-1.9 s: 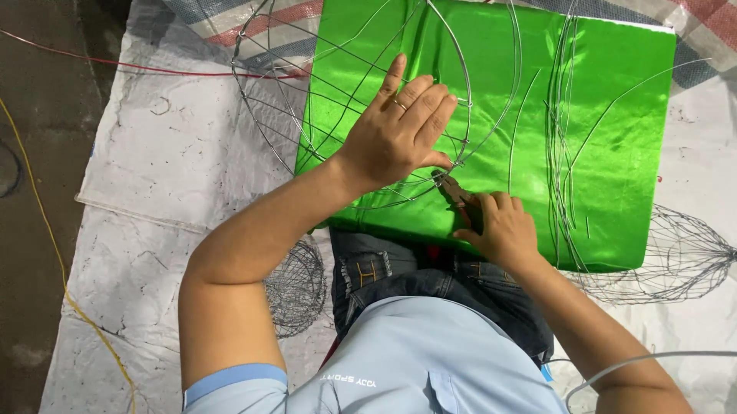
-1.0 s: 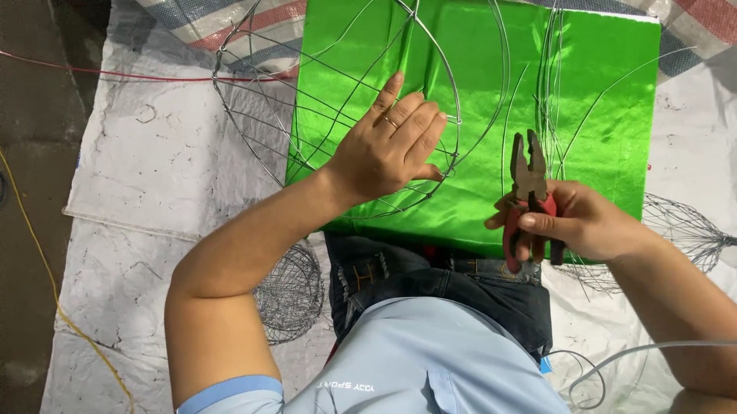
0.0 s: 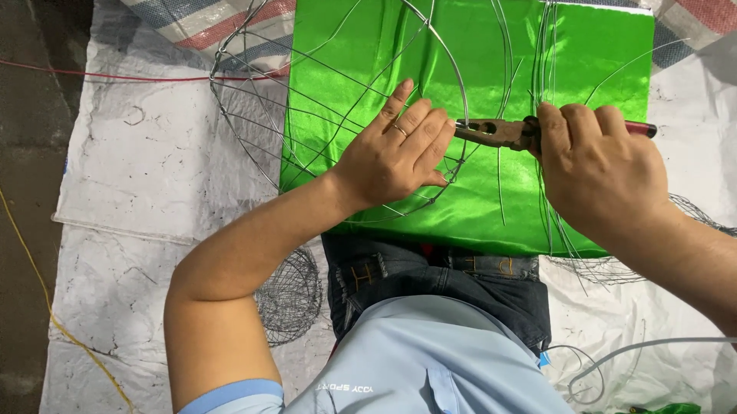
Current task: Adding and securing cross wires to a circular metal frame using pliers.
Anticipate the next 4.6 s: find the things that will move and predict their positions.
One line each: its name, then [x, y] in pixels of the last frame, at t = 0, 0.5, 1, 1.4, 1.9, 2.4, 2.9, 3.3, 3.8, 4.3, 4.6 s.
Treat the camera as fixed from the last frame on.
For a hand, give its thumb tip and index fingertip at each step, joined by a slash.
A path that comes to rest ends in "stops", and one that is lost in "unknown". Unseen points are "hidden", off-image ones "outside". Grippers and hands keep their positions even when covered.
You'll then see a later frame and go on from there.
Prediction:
red-handled pliers: [532, 135] [523, 140] [524, 147] [538, 152] [467, 211] [451, 210] [446, 214] [438, 202] [427, 205] [427, 208] [437, 219]
circular wire frame: [340, 101] [341, 103] [343, 105] [330, 104] [340, 103] [342, 103] [336, 117] [340, 129] [342, 132] [344, 140] [346, 139]
left hand: [449, 175]/[453, 119] [451, 176]/[451, 122] [447, 181]/[455, 138] [436, 126]/[450, 121] [443, 124]/[456, 118] [445, 127]/[458, 122] [439, 116]/[447, 100] [444, 128]/[453, 117] [443, 136]/[453, 123] [447, 140]/[452, 126] [447, 143]/[454, 133]
right hand: [543, 136]/[555, 98] [530, 144]/[551, 123] [535, 143]/[543, 125] [546, 164]/[548, 151] [460, 232]/[444, 224] [449, 217]/[427, 220] [443, 241]/[415, 211] [439, 220]/[415, 216] [424, 216]/[405, 217] [425, 215]/[401, 224] [440, 224]/[417, 230]

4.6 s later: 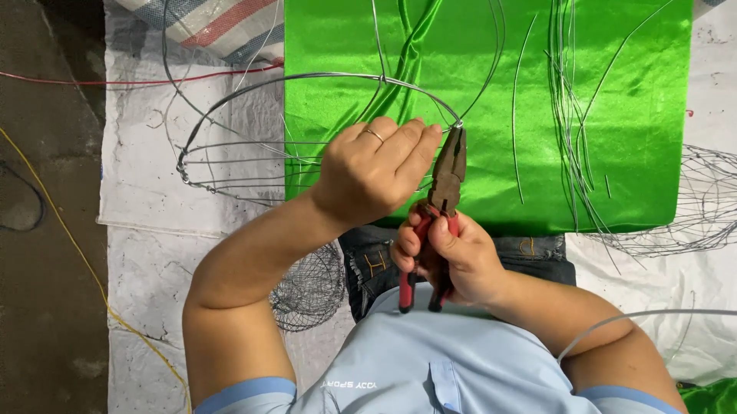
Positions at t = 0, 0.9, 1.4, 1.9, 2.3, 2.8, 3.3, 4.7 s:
red-handled pliers: [440, 209] [489, 181] [460, 138] [459, 142] [455, 141] [456, 151] [456, 156] [452, 169]
circular wire frame: [320, 140] [302, 130] [312, 155] [313, 158] [315, 164] [316, 163] [306, 153] [302, 157]
left hand: [427, 135]/[437, 122] [391, 106]/[401, 103] [403, 119]/[412, 113] [401, 127]/[417, 120] [407, 135]/[413, 128] [403, 145]/[412, 138] [397, 133]/[410, 102] [400, 142]/[412, 118]
right hand: [438, 217]/[416, 223] [464, 197]/[470, 166] [450, 153]/[481, 103] [445, 154]/[475, 106] [440, 150]/[468, 107] [444, 170]/[449, 134] [458, 175]/[452, 130] [447, 184]/[444, 146]

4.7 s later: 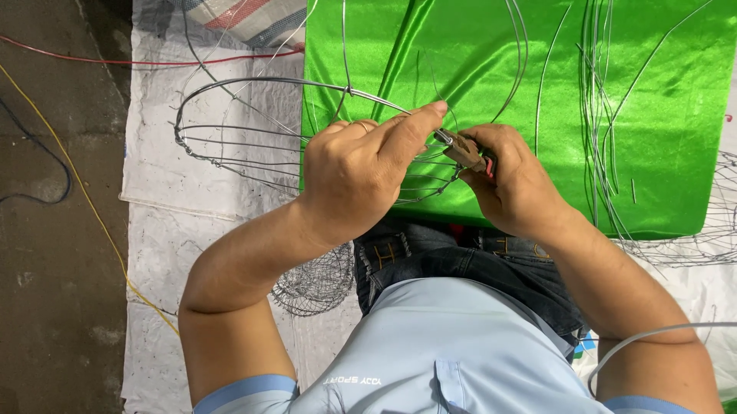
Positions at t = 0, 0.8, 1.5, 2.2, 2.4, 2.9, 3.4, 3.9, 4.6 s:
red-handled pliers: [474, 159] [481, 171] [494, 165] [477, 180] stops
circular wire frame: [317, 140] [324, 139] [320, 104] [395, 76] [377, 82] [374, 77] [365, 80] [370, 63] [401, 40]
left hand: [419, 128]/[434, 103] [427, 146]/[440, 119] [426, 100]/[449, 68] [283, 29]/outside [277, 23]/outside [259, 20]/outside [254, 23]/[247, 15] [228, 7]/outside [137, 40]/outside
right hand: [467, 174]/[468, 134] [476, 195]/[469, 173] [495, 182]/[503, 148] [520, 83]/[520, 80] [518, 77]/[517, 86] [544, 76]/[549, 67] [528, 77]/[539, 43] [563, 34]/[549, 42] outside

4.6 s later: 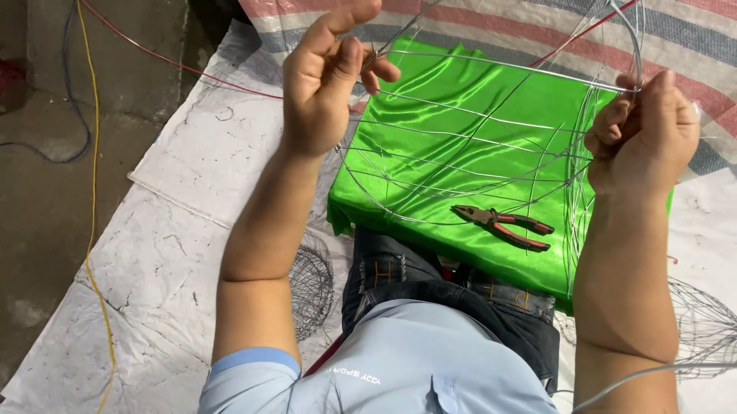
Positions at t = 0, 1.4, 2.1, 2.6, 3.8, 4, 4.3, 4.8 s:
circular wire frame: [489, 103] [489, 119] [490, 122] [434, 159] [452, 154] [457, 151] [459, 153] [462, 147]
left hand: [359, 50]/[371, 11] [386, 70]/[388, 81] [391, 71]/[362, 99] [316, 124]/[346, 102] [390, 183]/[376, 136] [390, 176]/[392, 162] [387, 173]/[392, 163] [394, 175]/[401, 157]
right hand: [667, 74]/[635, 83] [630, 111]/[626, 118] [620, 113]/[650, 92] [488, 219]/[501, 217] [571, 173]/[534, 157] [578, 169]/[539, 158] [581, 168]/[542, 159] [567, 157]/[549, 149]

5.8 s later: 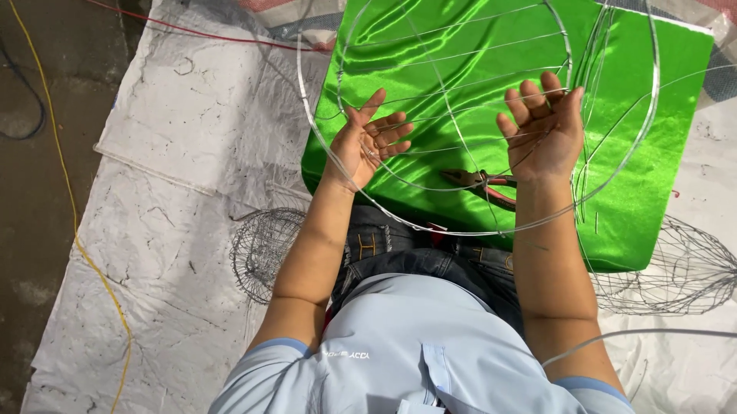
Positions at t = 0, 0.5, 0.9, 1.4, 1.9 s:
left hand: [345, 112]/[382, 91] [353, 121]/[368, 113] [361, 115]/[362, 108] [349, 107]/[353, 100] [359, 112]/[359, 100]
right hand: [584, 93]/[551, 79] [591, 97]/[571, 78] [576, 97]/[561, 82] [583, 104]/[554, 91] [564, 100]/[552, 96]

